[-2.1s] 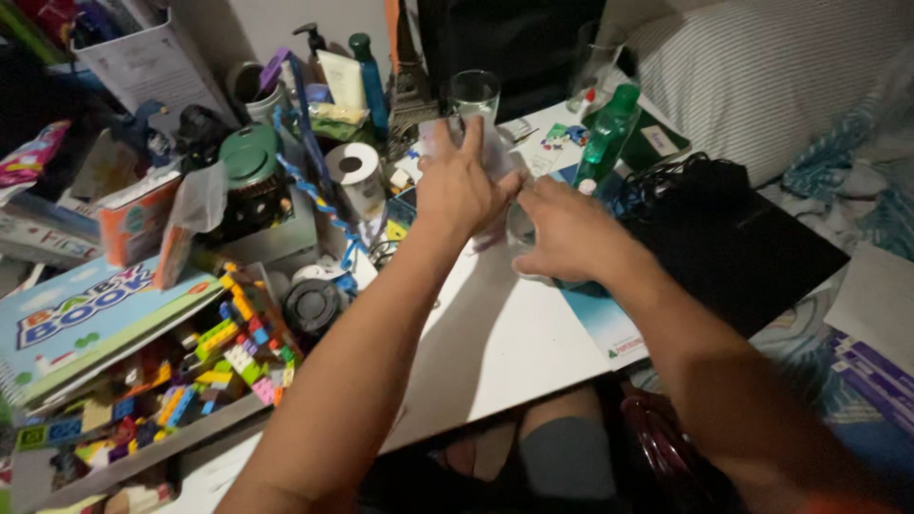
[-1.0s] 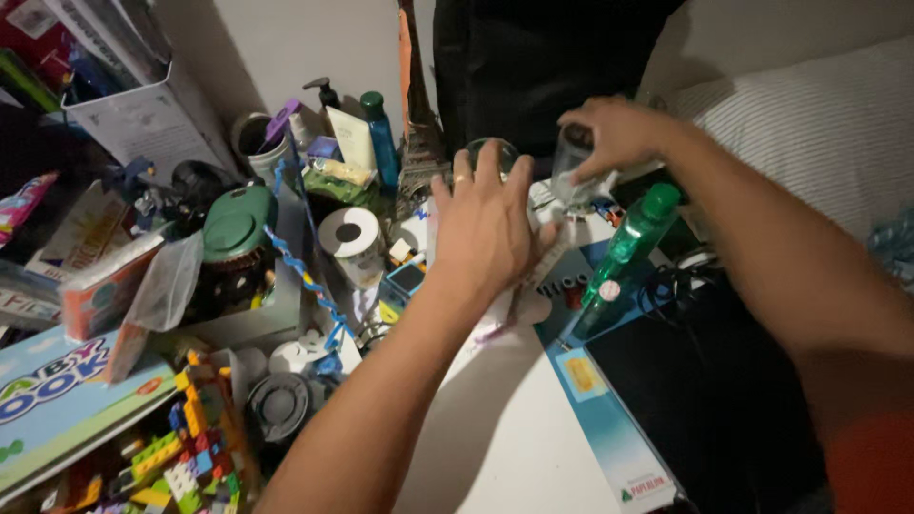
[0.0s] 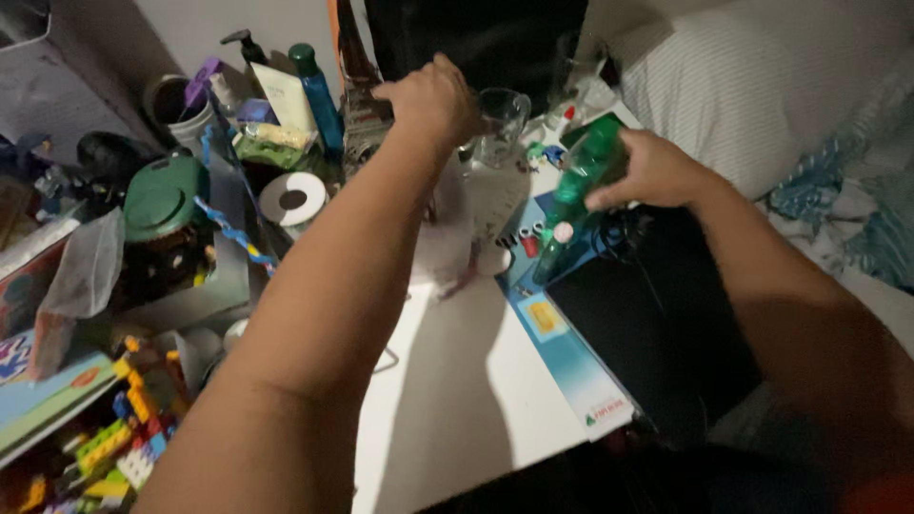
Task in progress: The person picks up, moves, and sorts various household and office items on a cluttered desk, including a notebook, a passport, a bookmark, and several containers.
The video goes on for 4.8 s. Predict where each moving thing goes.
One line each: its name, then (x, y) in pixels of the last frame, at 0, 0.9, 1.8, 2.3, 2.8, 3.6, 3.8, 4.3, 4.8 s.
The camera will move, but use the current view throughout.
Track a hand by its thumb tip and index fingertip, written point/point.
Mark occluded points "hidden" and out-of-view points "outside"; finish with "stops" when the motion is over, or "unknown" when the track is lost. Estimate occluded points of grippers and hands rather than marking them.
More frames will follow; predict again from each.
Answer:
large green bottle: (586, 171) (422, 347) (366, 311) (364, 313) (387, 310) stops
small clear bottle with pink cap: (553, 253) (553, 253) (457, 351) (420, 347) (438, 340) stops
black laptop: (664, 321) (664, 321) (664, 321) (664, 321) (664, 321) (664, 321) (664, 321) (664, 321) (773, 360)
black charger with coiled cable: (628, 236) (628, 236) (628, 236) (628, 236) (690, 234) (731, 273) (695, 287) stops
left hand: (491, 119)/(436, 46) (452, 393)/(406, 336) (403, 350)/(337, 320) (394, 366)/(298, 324) (620, 416)/(607, 346) (679, 448)/(656, 407) (651, 426)/(634, 385) (640, 473)/(640, 425) (658, 467)/(668, 432)
right hand: (590, 208)/(581, 154) (427, 403)/(422, 304) (440, 364)/(443, 320) (414, 389)/(422, 301) (697, 248)/(755, 191) (736, 293)/(750, 237) (730, 323)/(771, 259) (848, 332)/(906, 322) (802, 387)/(782, 376)

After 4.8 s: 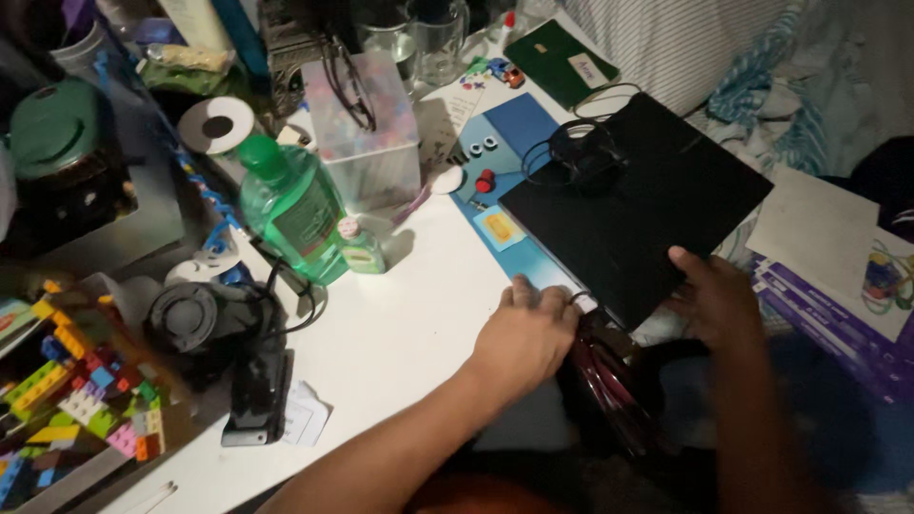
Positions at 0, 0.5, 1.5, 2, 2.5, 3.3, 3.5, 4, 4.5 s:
black laptop: (636, 207) (644, 220) (636, 213) (639, 211) (592, 219) stops
blue-covered yellow ruled pad: (500, 200) (500, 200) (494, 249) (483, 332) (467, 348) (477, 310) (466, 333) (438, 419) (455, 443)
small red toy: (484, 181) (484, 181) (484, 181) (484, 181) (484, 181) (484, 181) (484, 181) (484, 181) (410, 341)
left hand: (559, 330)/(567, 301) (536, 320)/(535, 312) (453, 364)/(461, 328) (380, 459)/(387, 424) (366, 467)/(361, 448) (439, 363)/(358, 304) (420, 384)/(350, 324) (379, 415)/(327, 343) (369, 449)/(338, 375)
right hand: (679, 250)/(668, 250) (687, 266)/(658, 266) (653, 246)/(633, 241) (673, 248)/(664, 263) (618, 286)/(607, 326) (528, 379)/(502, 352) (523, 404)/(493, 374) (506, 465)/(482, 454) (387, 375)/(378, 342)

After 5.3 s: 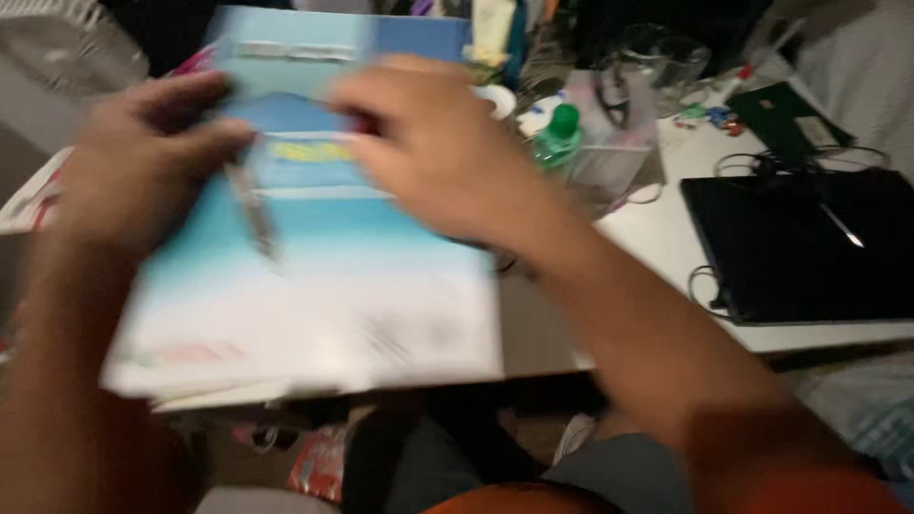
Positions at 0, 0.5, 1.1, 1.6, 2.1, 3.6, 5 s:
clear plastic box of beads: (611, 136) (611, 136) (611, 136) (611, 136) (611, 136) (609, 160) (583, 136)
blue-covered yellow ruled pad: (321, 207) (257, 149) (249, 158) stops
dark green book labeled Anne: (790, 121) (790, 121) (763, 152) (800, 117) (691, 12) (303, 142) (303, 142)
bookmark with purple tassel: (651, 179) (651, 179) (651, 179) (651, 179) hidden hidden (626, 215)
left hand: (246, 145)/(224, 91) (378, 146)/(342, 81) (615, 302)/(634, 262) (613, 300)/(633, 268) (591, 249)/(583, 182) (679, 310)/(683, 271) (657, 309)/(658, 276)
right hand: (367, 149)/(356, 121) (535, 92)/(533, 26) (755, 166)/(796, 158) (809, 122)/(843, 120) outside (658, 182)/(668, 112) (667, 207)/(614, 192)

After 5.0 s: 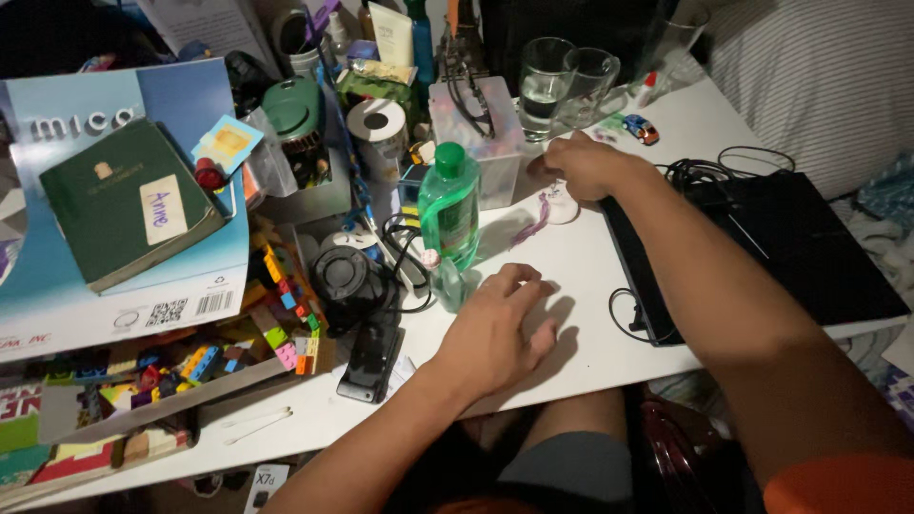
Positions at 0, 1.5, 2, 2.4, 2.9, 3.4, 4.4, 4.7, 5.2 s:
black laptop: (750, 257) (750, 257) (750, 257) (750, 257) (750, 257) (750, 257) (729, 210) (713, 201) (694, 209)
bookmark with purple tassel: (561, 193) (570, 207) (580, 229) (594, 294) (801, 273) (782, 275) (728, 252) stops
tall empty drinking glass: (671, 50) (671, 50) (671, 50) (671, 50) (671, 50) (671, 50) (671, 50) (671, 50) (698, 16)
left hand: (551, 325)/(551, 289) (570, 245)/(549, 208) (568, 223)/(567, 224) (587, 278)/(590, 287) (741, 239)/(730, 243) (694, 344)/(691, 266) (661, 309)/(653, 265) (666, 306)/(653, 262) (660, 296)/(655, 246)
right hand: (589, 188)/(535, 177) (583, 207)/(576, 199) (566, 148)/(565, 138) (581, 150)/(582, 124) (850, 197)/(847, 188) (846, 246)/(881, 236) (840, 203)/(879, 191) (727, 43)/outside (668, 27)/outside

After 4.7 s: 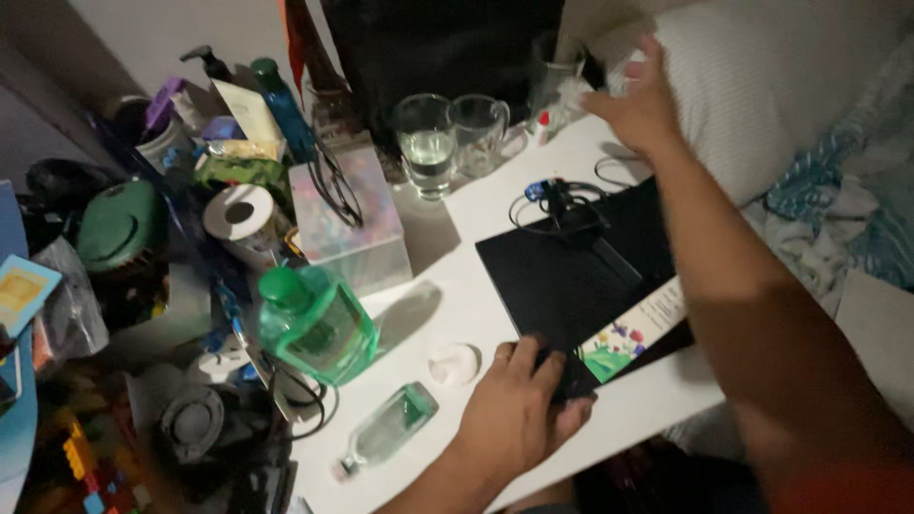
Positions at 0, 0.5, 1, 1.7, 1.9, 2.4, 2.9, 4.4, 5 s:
clear plastic box of beads: (351, 218) (351, 218) (351, 218) (351, 218) (351, 218) (351, 218) (351, 218) (354, 193) (340, 210)
black eyeglasses: (336, 186) (336, 186) (336, 186) (336, 186) (336, 186) (336, 186) (349, 189) (392, 363) (392, 363)
black laptop: (600, 286) (627, 266) stops
tall empty drinking glass: (554, 81) (551, 73) (527, 91) stops
small glue bottle with red cap: (543, 127) (543, 127) (543, 127) (503, 186) (503, 174) (455, 326) (450, 309) stops
left hand: (584, 411)/(560, 358) (577, 398)/(558, 340) (576, 392)/(558, 340) (566, 391)/(521, 351) (521, 414)/(486, 368) (443, 463)/(433, 438) (418, 485)/(410, 453) (246, 166)/(195, 123) (271, 145)/(302, 181)
right hand: (582, 100)/(645, 36) (526, 90)/(566, 41) (504, 108)/(536, 56) (514, 193)/(506, 183) (500, 191)/(495, 176) (440, 356)/(434, 334) (341, 268)/(326, 204) (351, 204)/(373, 127) (331, 186)/(374, 151)

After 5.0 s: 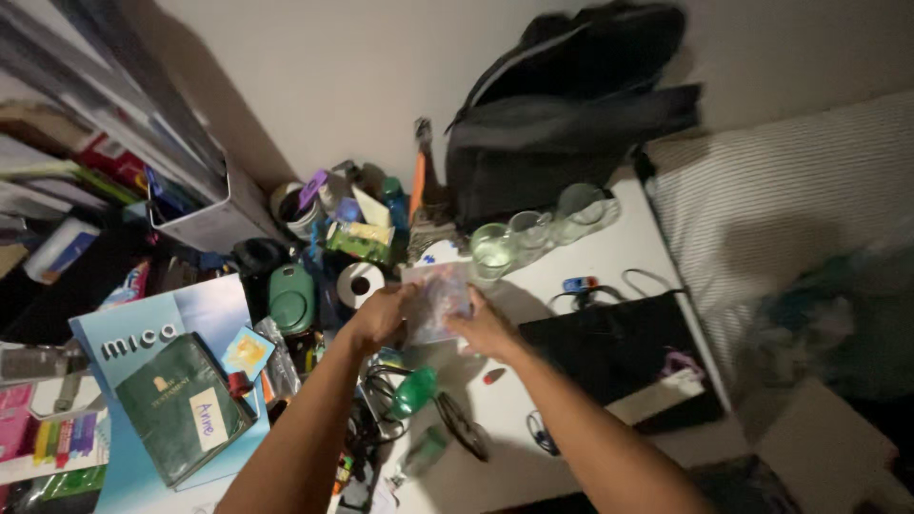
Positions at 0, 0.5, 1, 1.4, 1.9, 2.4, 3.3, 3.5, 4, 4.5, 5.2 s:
clear plastic box of beads: (436, 301) (449, 306) (542, 317) (648, 251) (635, 222) (627, 221) (624, 213) stops
toilet paper roll: (360, 286) (360, 286) (360, 286) (360, 286) (360, 286) (360, 286) (360, 286) (360, 286) (355, 280) (369, 285) (416, 283)
left hand: (411, 287)/(422, 300) (412, 334)/(434, 291) (546, 332)/(519, 303) (702, 260)/(659, 216) (691, 235)/(670, 216) (574, 257)/(550, 236) (444, 233)/(450, 230) (368, 273)/(374, 269) (360, 357)/(351, 337) (359, 338)/(351, 312) (372, 329)/(334, 290)
right hand: (444, 320)/(467, 283) (461, 333)/(475, 285) (565, 336)/(580, 299) (702, 255)/(711, 227) (685, 227)/(686, 206) (676, 232)/(695, 202) (498, 312)/(501, 288) (456, 312)/(457, 293) (349, 302)/(337, 270) (350, 303)/(344, 283) (398, 306)/(393, 281)

